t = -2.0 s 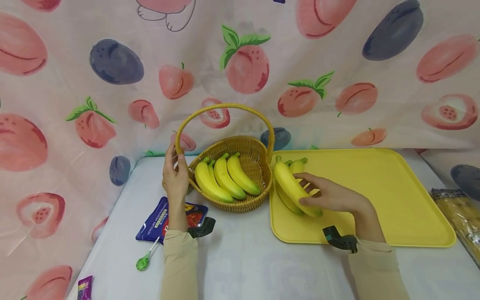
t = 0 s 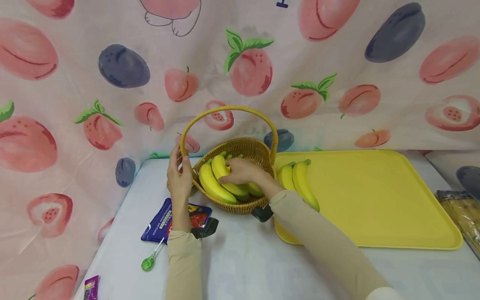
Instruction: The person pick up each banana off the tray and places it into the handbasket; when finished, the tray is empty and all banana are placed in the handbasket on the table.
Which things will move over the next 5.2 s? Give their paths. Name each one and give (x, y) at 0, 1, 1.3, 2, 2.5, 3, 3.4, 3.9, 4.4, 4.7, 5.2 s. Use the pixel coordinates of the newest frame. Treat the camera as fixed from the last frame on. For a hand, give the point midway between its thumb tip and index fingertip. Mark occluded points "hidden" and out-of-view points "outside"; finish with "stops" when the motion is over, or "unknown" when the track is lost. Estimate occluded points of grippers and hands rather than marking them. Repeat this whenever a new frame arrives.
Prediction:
yellow banana with green tips: (302, 184) (302, 184) (302, 184) (302, 184) (302, 184) (304, 185) (311, 186) (315, 184) (310, 182) (305, 184) (293, 190)
right hand: (224, 173) (226, 169) (235, 170) (275, 178) (298, 179) (302, 186) (308, 187) (312, 182) (307, 183) (301, 188) (292, 198)

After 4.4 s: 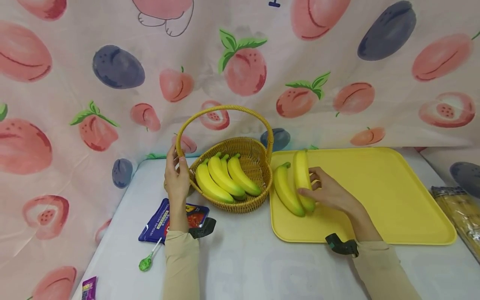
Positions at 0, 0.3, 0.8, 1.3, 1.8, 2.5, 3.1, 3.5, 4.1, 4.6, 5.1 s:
yellow banana with green tips: (302, 180) (297, 182) (286, 188) (267, 184) (255, 175) (237, 169) (232, 170) stops
right hand: (303, 181) (297, 186) (288, 196) (274, 194) (259, 180) (240, 169) (234, 168) (234, 168) (245, 169) (265, 174) (284, 182)

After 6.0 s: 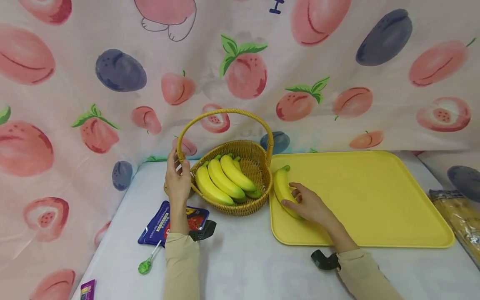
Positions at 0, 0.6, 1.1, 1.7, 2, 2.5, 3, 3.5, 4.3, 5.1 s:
yellow banana with green tips: (283, 193) (283, 195) (283, 196) (286, 197) (280, 199) (267, 189) (257, 177) (248, 166) (243, 164) (243, 166)
right hand: (287, 193) (288, 195) (291, 198) (296, 202) (291, 206) (277, 196) (264, 180) (255, 168) (248, 163) (248, 166)

